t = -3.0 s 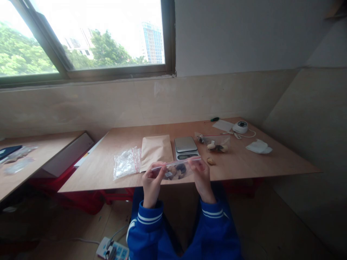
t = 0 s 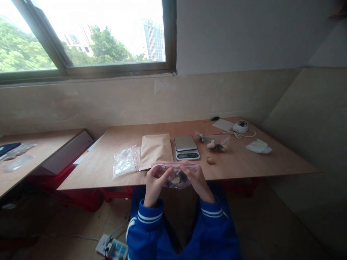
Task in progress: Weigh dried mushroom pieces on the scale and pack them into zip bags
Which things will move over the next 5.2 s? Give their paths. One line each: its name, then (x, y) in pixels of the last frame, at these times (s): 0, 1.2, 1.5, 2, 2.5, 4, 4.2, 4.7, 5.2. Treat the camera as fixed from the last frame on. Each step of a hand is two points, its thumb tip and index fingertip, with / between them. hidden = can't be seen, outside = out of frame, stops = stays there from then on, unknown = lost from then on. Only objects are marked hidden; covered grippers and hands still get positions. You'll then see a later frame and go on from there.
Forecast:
filled clear zip bag of mushrooms: (176, 177) (172, 175) (170, 174) (173, 174) (169, 177) (213, 144) (211, 141) stops
tan dried mushroom piece: (210, 160) (210, 160) (210, 160) (210, 160) (210, 160) (210, 160) (210, 160) (210, 164) (185, 144)
left hand: (173, 168)/(171, 169) (170, 165)/(170, 167) (168, 165)/(167, 168) (171, 165)/(170, 168) (169, 167)/(169, 166) (144, 162)/(156, 169) (140, 162)/(150, 167) (147, 169)/(146, 161) (151, 167)/(153, 161)
right hand: (180, 165)/(177, 165) (173, 167)/(173, 165) (173, 165)/(173, 164) (175, 165)/(176, 166) (171, 165)/(171, 169) (222, 144)/(229, 141) (210, 153)/(211, 143) (210, 166)/(206, 164) (183, 144)/(181, 144)

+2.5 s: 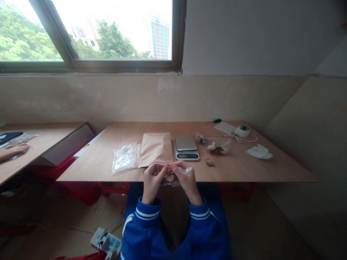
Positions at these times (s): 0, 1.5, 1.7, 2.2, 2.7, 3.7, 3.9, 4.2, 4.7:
filled clear zip bag of mushrooms: (170, 176) (214, 146) (212, 143) stops
tan dried mushroom piece: (210, 162) (210, 162) (210, 162) (210, 166) (186, 144) stops
left hand: (169, 165)/(169, 165) (145, 159)/(155, 166) (140, 159)/(150, 164) (147, 166)/(145, 158) (151, 165)/(153, 158) (157, 165)/(155, 160) stops
right hand: (171, 164)/(170, 168) (223, 147)/(230, 144) (210, 154)/(212, 145) (209, 168)/(205, 166) (184, 144)/(181, 143) (156, 162)/(152, 157) (160, 164)/(156, 160) (161, 163)/(158, 156) (162, 170)/(158, 166)

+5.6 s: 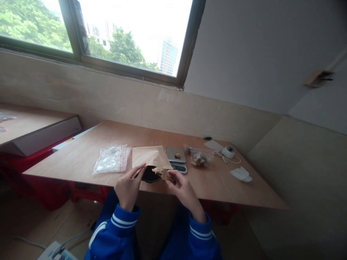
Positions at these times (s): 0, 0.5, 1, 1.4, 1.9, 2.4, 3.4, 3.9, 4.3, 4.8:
bunch of tan and dark dried mushroom pieces: (164, 173) (179, 155) (178, 157) (178, 153) (175, 153) stops
dark dried mushroom piece: hidden hidden hidden hidden hidden hidden hidden hidden (145, 178) (171, 157)
left hand: (143, 168)/(142, 164) (140, 169)/(138, 165) (139, 170)/(137, 165) (139, 169)/(138, 165) (138, 170)/(138, 166) (134, 171)/(134, 167) (138, 174)/(139, 169) (137, 170)/(136, 166) (135, 167)/(134, 164) (134, 168)/(133, 165)
right hand: (167, 181)/(165, 173) (179, 157)/(179, 154) (177, 155)/(177, 156) (181, 147)/(180, 146) (177, 147)/(177, 144) (181, 150)/(182, 149) (131, 170)/(125, 163) (148, 175)/(142, 176) (152, 176)/(148, 175) (173, 158)/(170, 157)

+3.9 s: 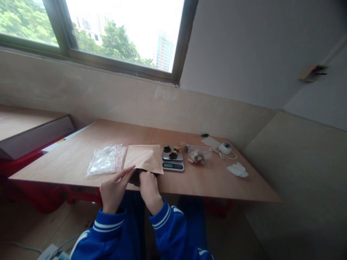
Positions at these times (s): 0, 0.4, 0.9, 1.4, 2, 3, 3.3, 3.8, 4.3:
dark dried mushroom piece: hidden (139, 179) (167, 156) stops
brown dried mushroom piece: hidden hidden hidden hidden hidden hidden hidden (137, 180) (183, 163)
left hand: (132, 171)/(131, 167) (130, 168)/(128, 164) (129, 169)/(128, 166) (129, 170)/(128, 166) (136, 172)/(136, 169) (139, 173)/(139, 169) (137, 172)/(137, 169) (130, 170)/(129, 167) (129, 170)/(129, 167)
right hand: (144, 175)/(138, 176) (147, 177)/(142, 176) (169, 157)/(167, 156) (162, 171)/(155, 173) (136, 173)/(130, 168) (142, 173)/(139, 166) (140, 173)/(139, 165) (142, 183)/(139, 177) (186, 165)/(187, 165)

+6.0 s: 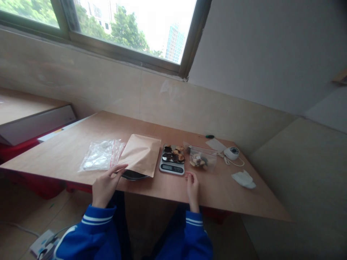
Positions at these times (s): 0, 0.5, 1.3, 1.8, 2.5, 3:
clear zip bag with red seal: (102, 155) (103, 154) (159, 156) (161, 166) (135, 167) (121, 185)
left hand: (125, 169)/(125, 165) (112, 164)/(113, 156) (155, 182)/(163, 171) (157, 179)/(161, 167) (128, 164)/(127, 155) (121, 167)/(124, 164)
right hand: (189, 173)/(186, 173) (189, 174)/(185, 174) (179, 173)/(174, 167) (165, 175)/(164, 173) (173, 167)/(173, 168) (173, 158)/(173, 151)

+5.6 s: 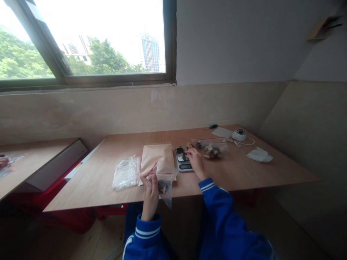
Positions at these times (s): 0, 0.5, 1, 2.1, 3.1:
clear zip bag with red seal: hidden (165, 188) (166, 188) (158, 190) (168, 191)
bunch of tan and dark dried mushroom pieces: (183, 152) (183, 152) hidden (185, 149) (163, 169)
dark dried mushroom piece: (183, 157) (183, 158) (167, 155) hidden hidden
right hand: (190, 155)/(185, 154) (188, 157)/(182, 158) (175, 157)/(170, 157) (182, 152)/(181, 149) (165, 174)/(155, 160)

